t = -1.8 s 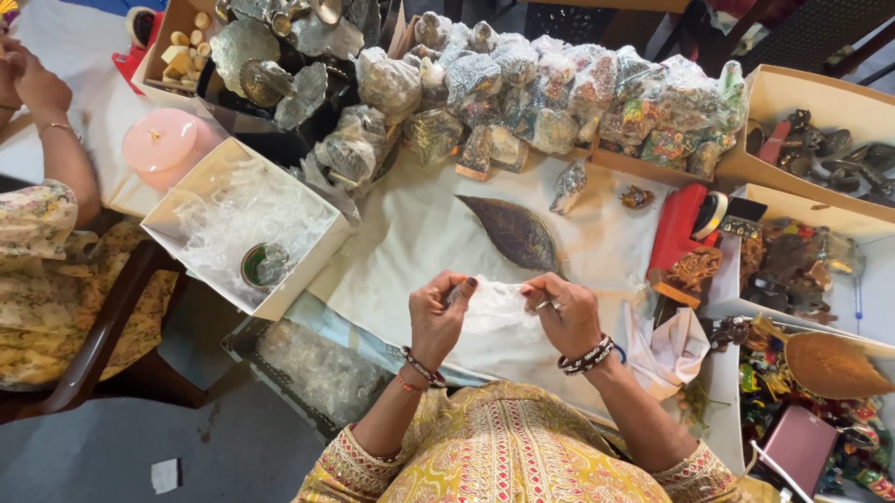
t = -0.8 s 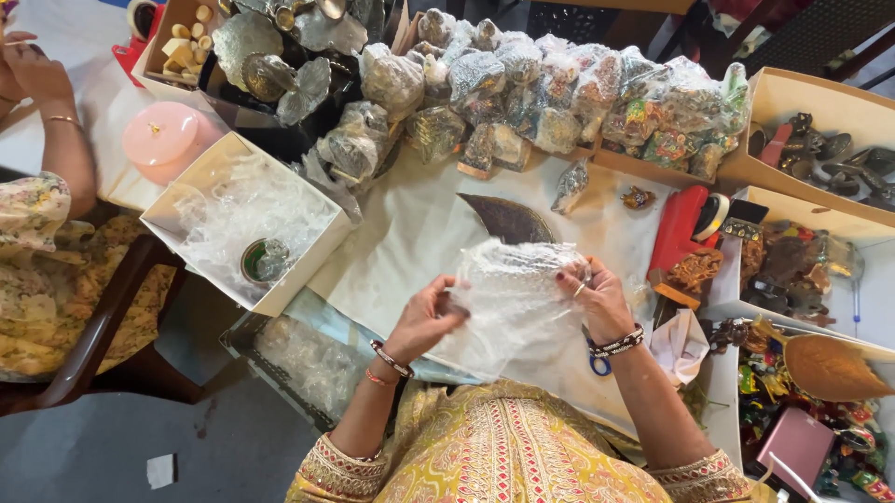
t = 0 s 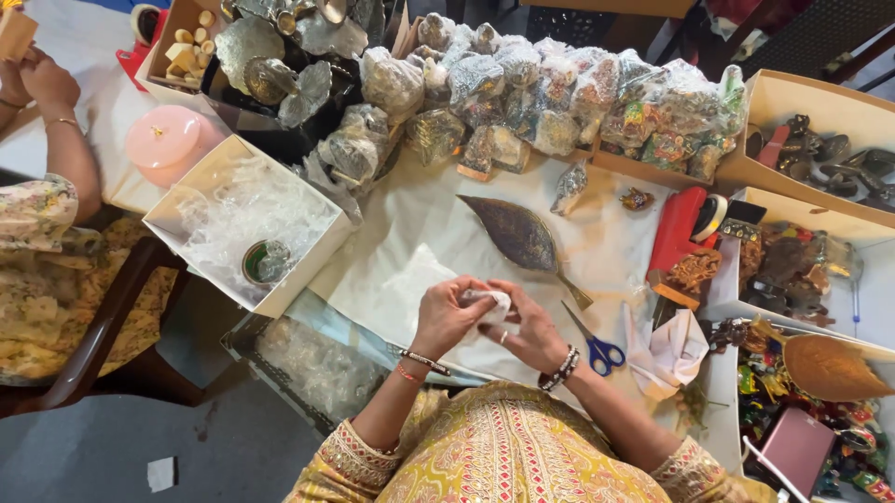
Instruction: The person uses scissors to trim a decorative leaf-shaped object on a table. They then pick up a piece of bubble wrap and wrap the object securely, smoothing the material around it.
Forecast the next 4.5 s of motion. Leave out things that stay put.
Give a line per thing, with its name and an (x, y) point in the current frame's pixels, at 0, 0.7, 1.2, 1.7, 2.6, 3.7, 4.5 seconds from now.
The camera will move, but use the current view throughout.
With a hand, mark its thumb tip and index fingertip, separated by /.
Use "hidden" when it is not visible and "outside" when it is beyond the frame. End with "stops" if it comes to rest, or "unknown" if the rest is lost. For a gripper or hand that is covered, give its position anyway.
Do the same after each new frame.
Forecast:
clear bubble wrap sheet: (454, 296) (478, 315) (502, 246) (454, 285) (418, 272) (451, 306) (448, 316)
left hand: (487, 295)/(482, 288) (427, 251)/(432, 251) (356, 269)/(380, 245) (465, 299)/(475, 290) (464, 277)/(452, 264) (423, 296)/(413, 286) (405, 220)/(402, 214)
right hand: (486, 327)/(493, 284) (531, 295)/(522, 289) (572, 265)/(563, 260) (521, 293)/(534, 270) (479, 356)/(478, 350) (480, 353)/(486, 311) (484, 356)/(478, 309)

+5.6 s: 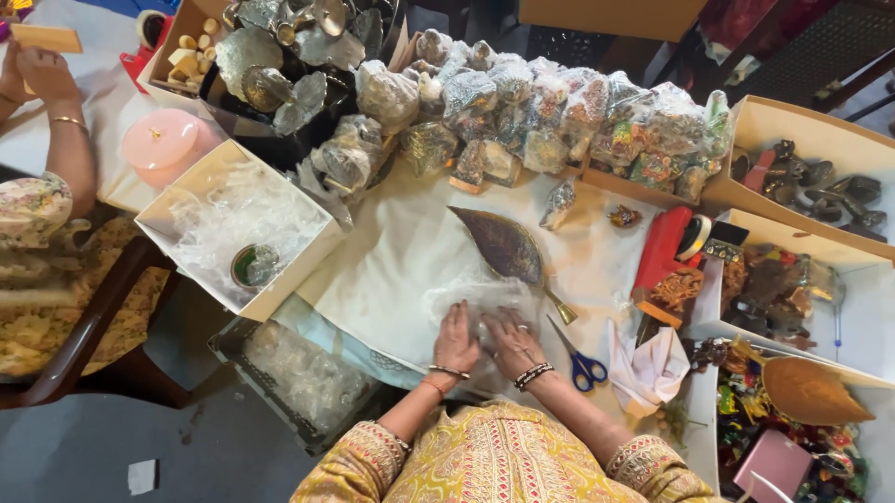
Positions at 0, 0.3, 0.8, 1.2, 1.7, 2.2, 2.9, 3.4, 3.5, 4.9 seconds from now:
left hand: (473, 334)/(463, 301) (418, 319)/(405, 303) (460, 283)/(450, 289) (478, 300)/(472, 305) (453, 279)/(452, 282) (447, 260)/(447, 254) (447, 286)/(443, 281) (434, 272)/(438, 266) (433, 269)/(438, 264) (434, 277)/(431, 273)
right hand: (486, 349)/(482, 316) (489, 385)/(490, 324) (491, 390)/(488, 327) (490, 384)/(482, 329) (470, 353)/(474, 304) (475, 363)/(476, 308) (473, 359)/(479, 308) (470, 354)/(482, 305) stops

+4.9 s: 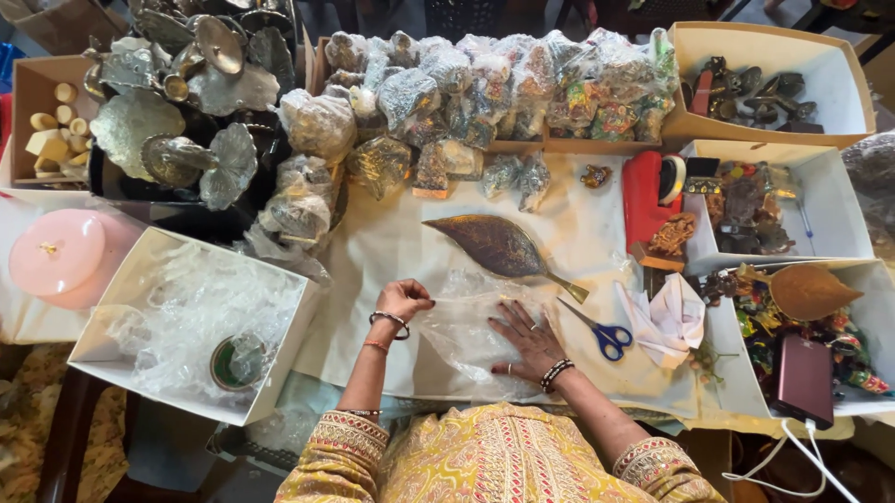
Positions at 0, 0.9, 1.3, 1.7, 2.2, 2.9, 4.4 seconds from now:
left hand: (431, 304)/(426, 300) (475, 353)/(471, 328) (472, 337)/(472, 326) (479, 321)/(480, 295) (439, 290)/(428, 251) (484, 367)/(484, 311) (493, 391)/(494, 330)
right hand: (493, 373)/(491, 319) (497, 353)/(497, 317) (490, 367)/(491, 313) (499, 384)/(489, 318) (505, 371)/(491, 310) (552, 387)/(539, 334) (527, 268)/(533, 255)

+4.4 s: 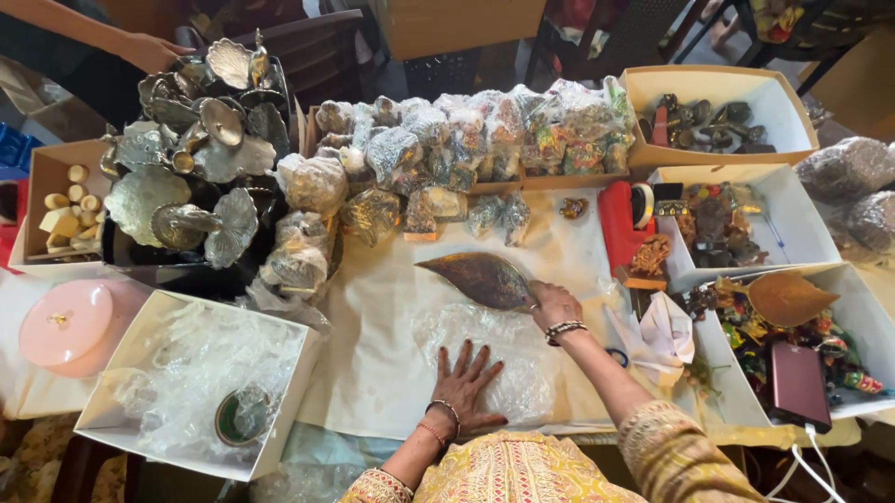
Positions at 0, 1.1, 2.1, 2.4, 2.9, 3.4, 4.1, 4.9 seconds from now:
clear bubble wrap sheet: (489, 361) (495, 369) (481, 322) (472, 322) (472, 330) (480, 323) (487, 339) (490, 342)
brass leaf-shaped dish: (487, 281) (582, 272) (585, 267) (585, 267) (585, 267) (585, 267) (583, 269) (534, 314)
left hand: (504, 423)/(499, 361) (505, 417)/(486, 370) (467, 351)/(467, 307) (450, 350)/(415, 316) (409, 368)/(392, 344) (487, 375)/(482, 329) (494, 379)/(476, 338) (473, 325)/(454, 281)
right hand: (525, 297)/(529, 283) (600, 314)/(607, 320) (489, 358)/(495, 307) (493, 378)/(495, 313) (493, 380)/(494, 312) (497, 379)/(495, 313) (595, 308)/(602, 315) (584, 353)/(570, 380)

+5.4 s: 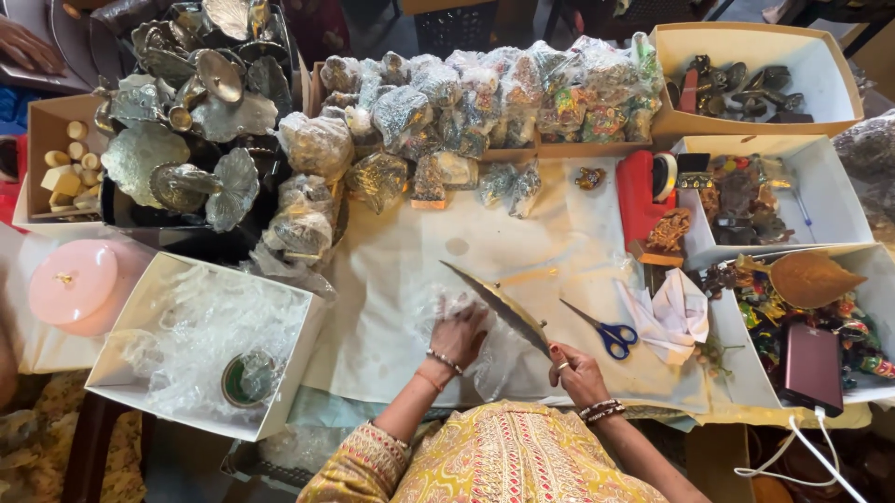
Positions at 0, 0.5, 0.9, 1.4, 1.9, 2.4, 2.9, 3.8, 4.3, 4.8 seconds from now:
clear bubble wrap sheet: (473, 333) (471, 310) (470, 320) (480, 315) (468, 300) (467, 303) (483, 300) (490, 311) (487, 311) (488, 301)
brass leaf-shaped dish: (506, 306) (539, 282) (470, 345) (496, 302) (489, 296) (467, 339) (498, 290) (496, 297) (496, 305) (505, 310)
left hand: (485, 331)/(484, 309) (499, 384)/(501, 335) (507, 371)/(501, 344) (497, 381)/(499, 347) (508, 358)/(503, 321) (505, 360)/(498, 327) (501, 386)/(506, 355) (444, 313)/(431, 321) (437, 324)/(431, 330) (471, 291)/(467, 291)
right hand: (554, 347)/(543, 345) (570, 334)/(563, 327) (530, 371)/(522, 357) (539, 339)/(540, 329) (540, 344)/(534, 333) (522, 373)/(516, 357) (525, 335)/(539, 314) (533, 346)/(540, 314) (541, 344)/(543, 315) (497, 371)/(501, 343)

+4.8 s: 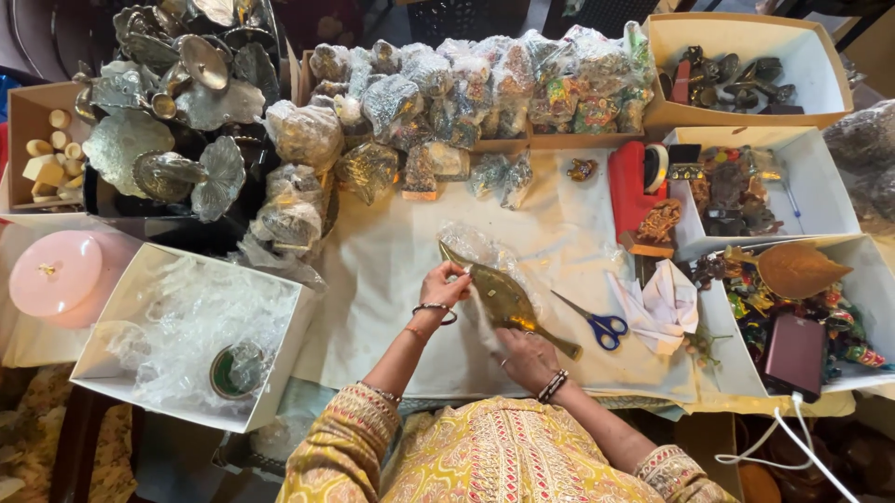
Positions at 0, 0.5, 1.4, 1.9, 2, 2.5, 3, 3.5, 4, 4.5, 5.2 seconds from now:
clear bubble wrap sheet: (485, 286) (488, 287) (496, 313) (500, 317) (499, 316) (500, 317) (499, 318) (509, 321) (519, 321) (501, 321) (495, 323)
brass leaf-shaped dish: (502, 296) (499, 294) (509, 319) (510, 322) (509, 321) (506, 323) (502, 326) (511, 324) (518, 324) (507, 322) (500, 323)
left hand: (468, 276)/(465, 277) (480, 280)/(480, 268) (499, 303)/(487, 302) (503, 313)/(496, 303) (501, 309)/(495, 303) (494, 293)/(509, 284) (520, 265)/(516, 263) (511, 326)/(512, 322) (515, 338)/(521, 328) (514, 339)/(518, 329) (461, 305)/(463, 306)
right hand: (493, 356)/(498, 329) (527, 323)/(525, 319) (535, 314)/(542, 301) (528, 311)/(529, 309) (526, 312)/(529, 306) (531, 315)/(525, 304) (534, 315)/(527, 306) (545, 322)/(542, 287) (547, 333)/(543, 326) (524, 335)/(520, 305) (520, 335)/(515, 307)

